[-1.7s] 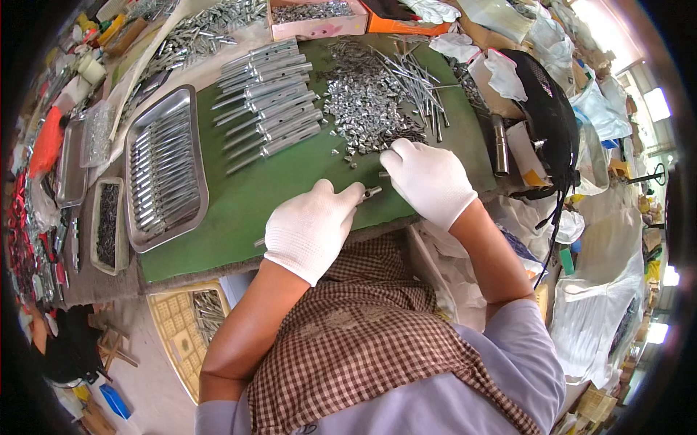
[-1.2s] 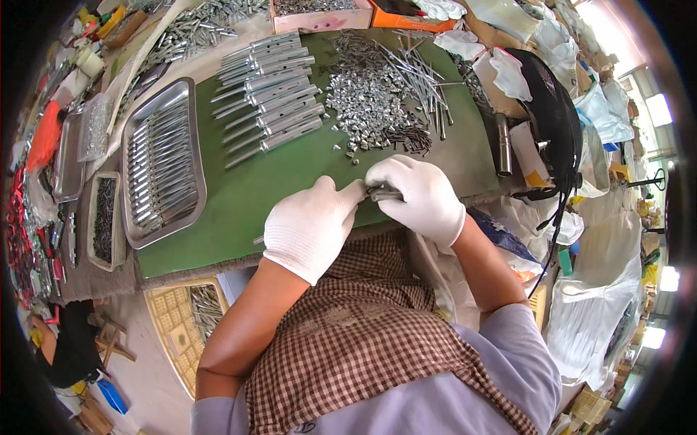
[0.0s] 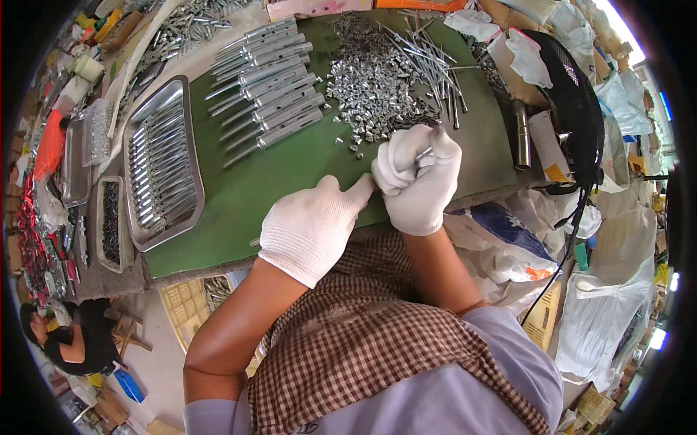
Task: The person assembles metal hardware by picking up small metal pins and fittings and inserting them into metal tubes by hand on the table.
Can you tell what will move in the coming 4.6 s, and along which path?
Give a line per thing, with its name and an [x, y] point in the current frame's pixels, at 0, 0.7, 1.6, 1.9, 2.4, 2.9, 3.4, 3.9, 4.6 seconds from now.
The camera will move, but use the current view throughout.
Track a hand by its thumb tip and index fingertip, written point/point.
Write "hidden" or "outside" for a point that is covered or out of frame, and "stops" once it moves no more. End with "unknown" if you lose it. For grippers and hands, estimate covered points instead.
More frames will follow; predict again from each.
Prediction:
metal tube with rod: [278, 135] [278, 135] [277, 191] [295, 202] [307, 202] [305, 208] [307, 212] [307, 210] [316, 216]
short metal punch tool: [423, 154] hidden [374, 163] [383, 171] [391, 171] [389, 106] [386, 54] [385, 56] [397, 141]
left hand: [354, 205]/[361, 186] [230, 286]/[224, 267] [307, 194]/[304, 169] [321, 206]/[324, 177] [322, 199]/[339, 178] [332, 202]/[339, 187] [334, 205]/[342, 193] [334, 200]/[341, 190] [342, 205]/[347, 192]
right hand: [445, 124]/[410, 171] [409, 137]/[388, 137] [361, 166]/[356, 153] [364, 176]/[355, 180] [368, 182]/[366, 175] [307, 88]/[307, 84] [374, 59]/[372, 59] [380, 64]/[380, 58] [388, 144]/[387, 137]

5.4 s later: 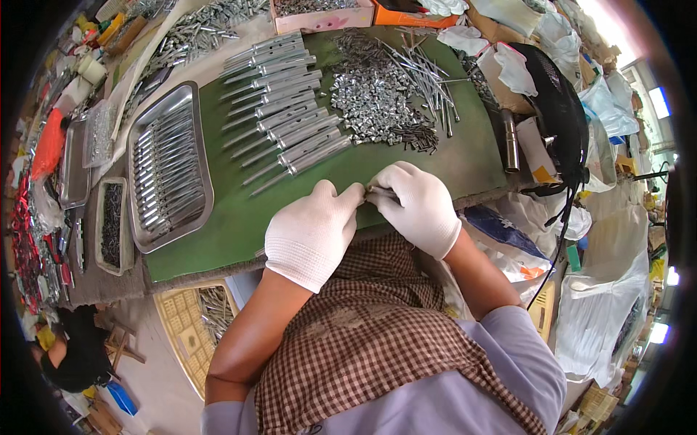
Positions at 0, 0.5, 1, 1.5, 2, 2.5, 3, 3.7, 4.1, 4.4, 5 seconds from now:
metal tube with rod: [304, 163] [304, 163] [304, 163] [304, 163] [302, 168] [321, 209] [322, 210] [321, 216] stops
short metal punch tool: [382, 192] [400, 172] [402, 181] [404, 190] [407, 199] [397, 177] [393, 188] [394, 176] [394, 169] [389, 191] [436, 137]
left hand: [345, 211]/[352, 196] [347, 209]/[358, 187] [354, 207]/[350, 198] [227, 301]/[215, 275] [311, 170]/[309, 158] [341, 216]/[348, 182] [339, 213]/[355, 190] [347, 211]/[354, 198] stops
right hand: [378, 196]/[379, 188] [378, 176]/[379, 171] [418, 137]/[394, 186] [401, 145]/[378, 147] [402, 169]/[375, 172] [385, 175]/[367, 187] [372, 197]/[373, 187] [361, 92]/[357, 89] [377, 171]/[374, 164] [378, 196]/[379, 187] [420, 142]/[423, 134]

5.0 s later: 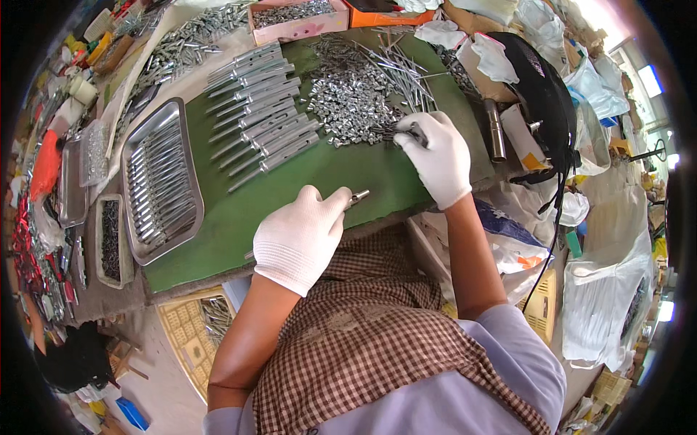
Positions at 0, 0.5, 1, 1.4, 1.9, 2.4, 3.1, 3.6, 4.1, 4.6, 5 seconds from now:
metal tube with rod: [277, 161] [277, 161] [277, 161] [277, 161] [277, 161] [277, 161] [265, 204] [307, 215] [306, 216] stops
short metal punch tool: [418, 134] [393, 190] [372, 194] [373, 189] [374, 182] [375, 174] [365, 175] [371, 184] [378, 183] [350, 79] [368, 84]
left hand: [334, 215]/[339, 203] [335, 214]/[340, 202] [336, 216]/[343, 200] [336, 216]/[347, 194] [340, 212]/[338, 205] [238, 284]/[226, 261] [288, 201]/[286, 180] [313, 221]/[327, 194] [322, 214]/[334, 195] [328, 212]/[336, 199] [330, 211]/[337, 198]
right hand: [403, 140]/[405, 132] [377, 190]/[377, 182] [364, 202]/[368, 192] [384, 157]/[370, 162] [399, 142]/[382, 192] [377, 144]/[352, 143] [356, 173]/[339, 169] [356, 193]/[355, 197] [358, 194]/[356, 191] [353, 79]/[349, 74] [367, 87]/[363, 83]

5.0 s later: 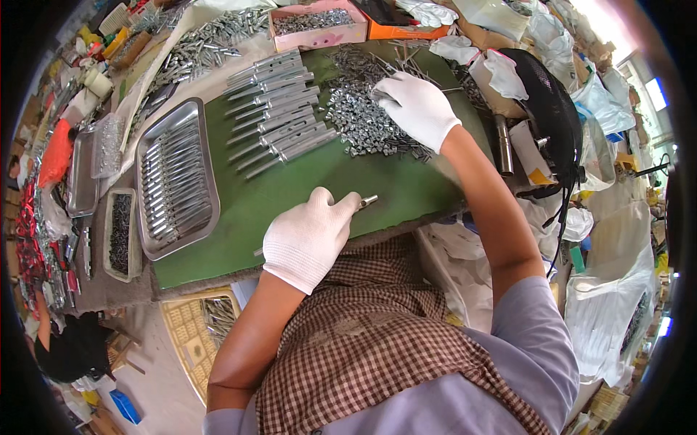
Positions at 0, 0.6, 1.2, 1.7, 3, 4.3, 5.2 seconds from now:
metal tube with rod: [318, 225] [328, 210] [328, 209] [328, 227] [324, 228] hidden hidden
metal tube with rod: [294, 152] [294, 152] [294, 152] [294, 152] [294, 152] [274, 177] [301, 229]
short metal punch tool: [383, 96] [392, 170] [407, 184] [399, 165] hidden [394, 199] [373, 196]
left hand: [342, 217]/[349, 205] [358, 205]/[363, 193] [354, 203]/[361, 189] [353, 217]/[360, 205] [353, 222]/[358, 206] [287, 177]/[285, 165] [318, 226]/[334, 198]
right hand: [383, 99]/[379, 94] [374, 176]/[380, 171] [386, 183]/[385, 174] [391, 165]/[388, 161] [423, 152]/[391, 199] [386, 165]/[359, 164] [357, 200]/[361, 209]

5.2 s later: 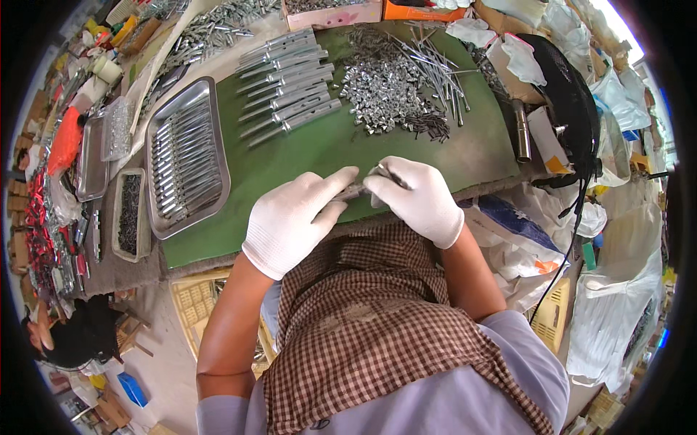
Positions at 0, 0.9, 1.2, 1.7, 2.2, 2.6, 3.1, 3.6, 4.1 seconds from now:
metal tube with rod: [314, 207] [315, 210] [314, 205] [322, 135] [407, 131] stops
metal tube with rod: hidden hidden hidden [411, 94] [423, 85] [421, 83] [426, 90] [432, 93] [433, 94]
short metal punch tool: [389, 175] [373, 145] [398, 152] [467, 130] [458, 100] hidden hidden hidden hidden
thin metal pin: hidden hidden hidden hidden hidden [464, 74] [473, 83] [474, 88] hidden
left hand: [332, 204]/[348, 175] [341, 203]/[346, 190] [338, 199]/[343, 188] [354, 133]/[344, 108] [426, 104]/[427, 108] [428, 105]/[430, 107] [424, 107]/[426, 109] [428, 110]/[423, 115] [424, 106]/[422, 112]
right hand: [372, 178]/[376, 188] [370, 152]/[363, 144] [385, 159]/[389, 148] [442, 128]/[440, 128] [454, 99]/[464, 95] [446, 96]/[453, 92] [438, 97]/[431, 96] [445, 98]/[434, 93] [437, 98]/[429, 98]

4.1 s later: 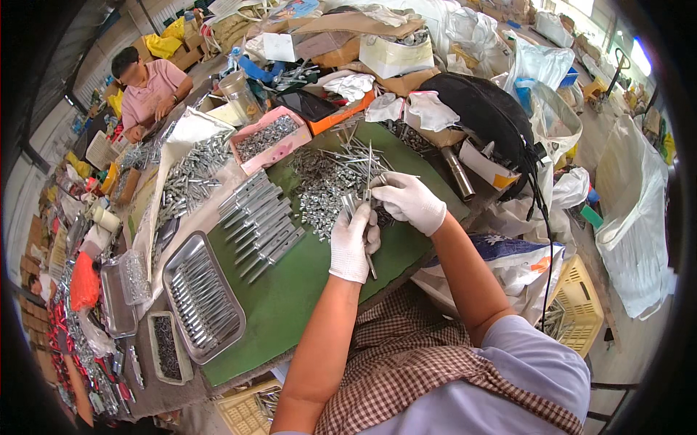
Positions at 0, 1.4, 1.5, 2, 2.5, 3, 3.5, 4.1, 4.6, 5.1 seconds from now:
metal tube with rod: [358, 234] [363, 235] [363, 235] [364, 235] [363, 235] [357, 235] [349, 233] [353, 230] [379, 259] [330, 368]
metal tube with rod: [368, 189] [371, 197] [371, 196] [373, 198] [370, 193] [376, 193] [418, 225] hidden hidden hidden
short metal punch tool: hidden [419, 192] [419, 192] [402, 199] hidden hidden hidden hidden hidden [289, 307]
left hand: [364, 203]/[367, 207] [376, 208]/[370, 214] [378, 207]/[371, 215] [379, 208]/[373, 214] [373, 207]/[373, 217] [369, 207]/[368, 207] [354, 199]/[359, 201] [348, 193]/[364, 197] [379, 237]/[394, 236] [341, 359]/[333, 345]
right hand: [373, 190]/[369, 192] [415, 195]/[408, 187] [415, 195]/[408, 187] [406, 197]/[397, 191] [367, 173]/[380, 178] [375, 173]/[377, 184] [422, 207]/[417, 212] [592, 235]/[594, 239] [523, 269]/[522, 267] [276, 310]/[268, 308]

